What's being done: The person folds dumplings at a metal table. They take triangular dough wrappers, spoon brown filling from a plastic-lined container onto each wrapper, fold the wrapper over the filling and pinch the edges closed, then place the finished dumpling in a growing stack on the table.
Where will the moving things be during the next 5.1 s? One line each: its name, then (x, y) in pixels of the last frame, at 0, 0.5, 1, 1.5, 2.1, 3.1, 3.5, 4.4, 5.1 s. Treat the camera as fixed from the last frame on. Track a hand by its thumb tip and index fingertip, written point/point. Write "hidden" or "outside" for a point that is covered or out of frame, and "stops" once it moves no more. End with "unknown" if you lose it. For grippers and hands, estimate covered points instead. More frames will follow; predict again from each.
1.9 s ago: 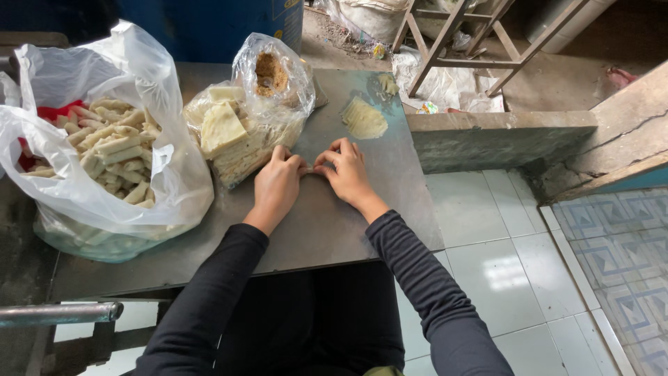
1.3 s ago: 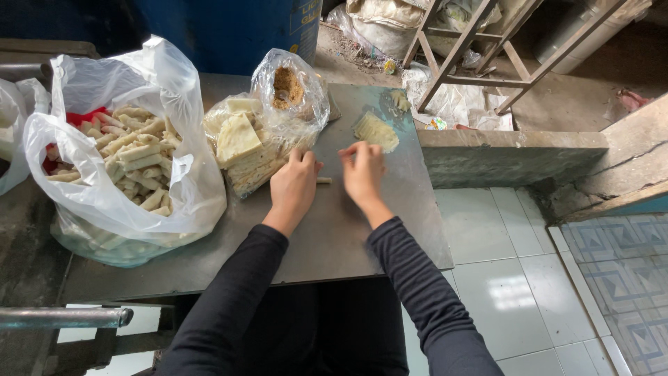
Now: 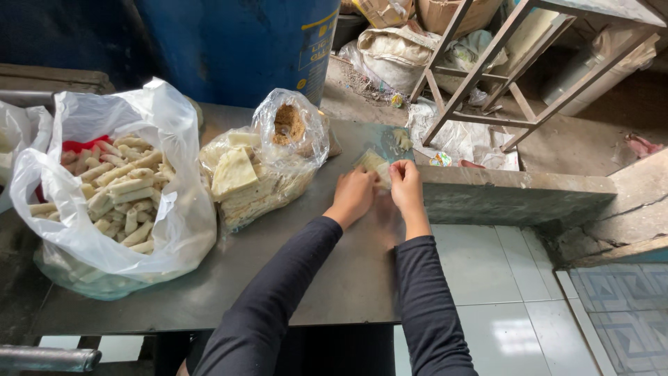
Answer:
triangular dough wrapper: hidden hidden (356, 207) (313, 235) stops
triangular dough wrapper: (382, 172) (415, 175) (400, 190) (371, 221) stops
thin dough wrapper scrap: hidden hidden hidden hidden (240, 106) (342, 185) (351, 193) hidden hidden
left hand: (371, 183)/(375, 182) (366, 183)/(364, 178) (340, 201)/(341, 200) (295, 233)/(292, 228) outside (343, 187)/(341, 187) (334, 178)/(341, 182) (328, 222)/(333, 214) (21, 262)/(9, 271)
right hand: (389, 162)/(391, 163) (416, 162)/(427, 155) (391, 185)/(391, 175) (257, 142)/(246, 140) (249, 106)/(250, 108) (355, 190)/(348, 185) (382, 190)/(379, 188) (382, 228)/(381, 221) (333, 214)/(335, 186)

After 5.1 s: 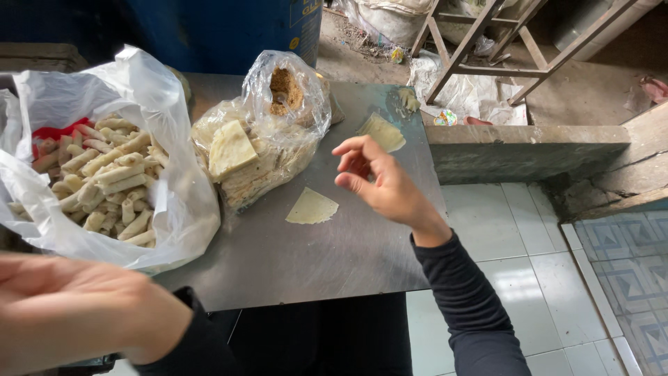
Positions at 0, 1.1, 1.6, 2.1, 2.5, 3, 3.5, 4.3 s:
small spoon: hidden hidden hidden (309, 91) (341, 168) (327, 214) (339, 139) (283, 103)
left hand: (11, 253)/(1, 262) (310, 214)/(302, 194) (301, 224)/(286, 220) (304, 215)/(295, 209) (300, 217)/(295, 203) (303, 216)/(295, 199) (302, 205)/(299, 202) (311, 216)/(307, 203)
right hand: (334, 183)/(334, 153) (323, 149)/(334, 130) (288, 94)/(285, 91) (335, 78)/(326, 84) (381, 155)/(371, 160) (362, 223)/(349, 220) (382, 147)/(368, 143) (340, 210)/(340, 206)

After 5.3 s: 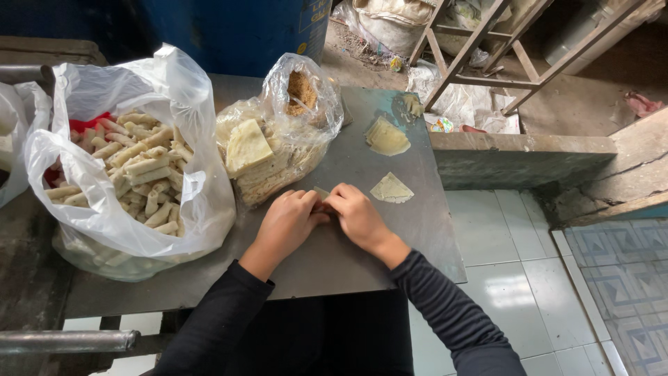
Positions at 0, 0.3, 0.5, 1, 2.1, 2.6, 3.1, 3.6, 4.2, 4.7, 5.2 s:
triangular dough wrapper: (322, 200) (320, 200) (317, 204) (317, 200) (318, 208) (316, 193) (203, 104) hidden hidden hidden hidden
triangular dough wrapper: (391, 189) (391, 189) (391, 189) (391, 189) (391, 189) (391, 189) (383, 183) (329, 212) (340, 209) stops
small spoon: (300, 102) (300, 102) (300, 102) (300, 102) (300, 102) (300, 102) (300, 102) (300, 102) (296, 89) (302, 91) (346, 114)
left hand: (321, 210)/(314, 208) (320, 200)/(312, 195) (313, 205)/(307, 205) (312, 193)/(305, 193) (314, 207)/(307, 207) (315, 182)/(303, 183) (187, 141)/(172, 136) (307, 208)/(293, 208) (321, 214)/(314, 216) (328, 214)/(319, 206) (324, 213)/(313, 205)
right hand: (333, 209)/(327, 205) (323, 190)/(323, 184) (324, 202)/(324, 196) (321, 195)/(326, 189) (324, 205)/(327, 203) (358, 164)/(362, 163) (381, 191)/(383, 190) (328, 191)/(331, 182) (296, 76)/(299, 78) (313, 82)/(310, 81) (386, 117)/(376, 114)

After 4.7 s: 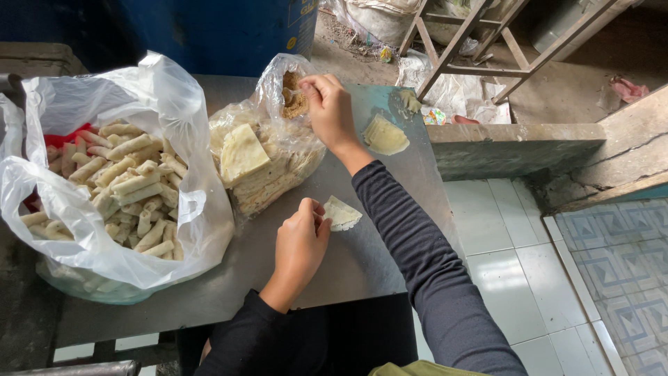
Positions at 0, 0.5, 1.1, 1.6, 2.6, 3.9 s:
small spoon: (295, 94) (342, 117) (348, 211) (365, 216) (291, 98) (291, 98)
left hand: (327, 220)/(317, 212) (323, 219)/(311, 212) (321, 218)/(313, 209) (323, 216)/(317, 207) (330, 220)/(330, 217) (326, 224)/(328, 222)
right hand: (306, 83)/(303, 83) (383, 118)/(372, 115) (377, 213)/(369, 211) (396, 224)/(385, 220) (358, 212)/(361, 208) (340, 225)/(341, 206)

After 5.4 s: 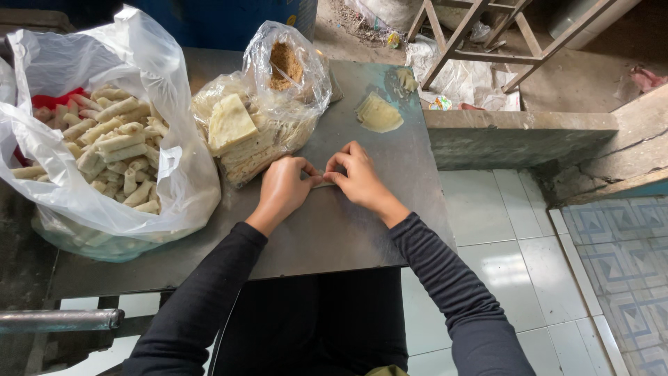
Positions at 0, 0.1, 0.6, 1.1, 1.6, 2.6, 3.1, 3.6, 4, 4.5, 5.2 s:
triangular dough wrapper: hidden hidden hidden hidden hidden hidden hidden hidden (401, 97) (412, 147) (381, 170)
triangular dough wrapper: hidden hidden hidden hidden hidden hidden hidden hidden (389, 106) (330, 188) (334, 198)
left hand: (319, 179)/(311, 174) (319, 181)/(315, 177) (319, 176)/(315, 174) (312, 184)/(307, 179) (324, 180)/(313, 174) (349, 120)/(344, 116) (366, 112)/(353, 107) (369, 96)/(360, 100) (391, 83)/(388, 89) (332, 178)/(328, 179) (320, 193)/(328, 197)
right hand: (326, 177)/(331, 173) (329, 182)/(331, 177) (327, 176)/(331, 170) (329, 184)/(333, 179) (385, 106)/(385, 104) (368, 127)/(370, 123) (354, 133)/(366, 120) (367, 117)/(377, 111) (408, 96)/(402, 98) (412, 129)/(407, 129) (346, 204)/(342, 198)

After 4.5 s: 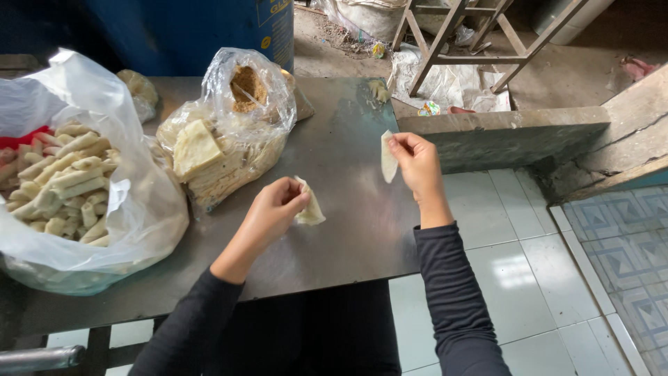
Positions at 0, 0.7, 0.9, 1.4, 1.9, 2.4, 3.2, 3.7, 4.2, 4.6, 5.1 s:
triangular dough wrapper: (388, 158) (350, 185) (350, 185) (350, 185) (350, 185) (350, 185) (350, 185) (350, 185) (350, 185) hidden hidden
triangular dough wrapper: hidden hidden hidden (330, 202) (333, 230) (314, 237) stops
triangular dough wrapper: hidden hidden hidden hidden hidden (328, 204) (300, 184) stops
triangular dough wrapper: (308, 205) (309, 215) (312, 214) (306, 199) (294, 205) (305, 216) (297, 212) (297, 238) (298, 228) (297, 237) (297, 237)
left hand: (309, 194)/(306, 195) (297, 210)/(306, 214) (304, 207)/(312, 210) (292, 195)/(300, 199) (282, 197)/(290, 200) (288, 211)/(293, 217) (271, 212)/(278, 218) (278, 250)/(275, 248) (273, 229)/(274, 223) (275, 239)/(273, 236) (274, 245)/(268, 243)
right hand: (389, 140)/(385, 140) (321, 220)/(317, 214) (325, 218)/(323, 212) (362, 191)/(362, 190) (338, 247)/(343, 235) (343, 189)/(336, 190) (314, 204)/(307, 204) (310, 236)/(316, 232) (310, 212)/(315, 213) (311, 175)/(319, 164) (264, 103)/(260, 94)

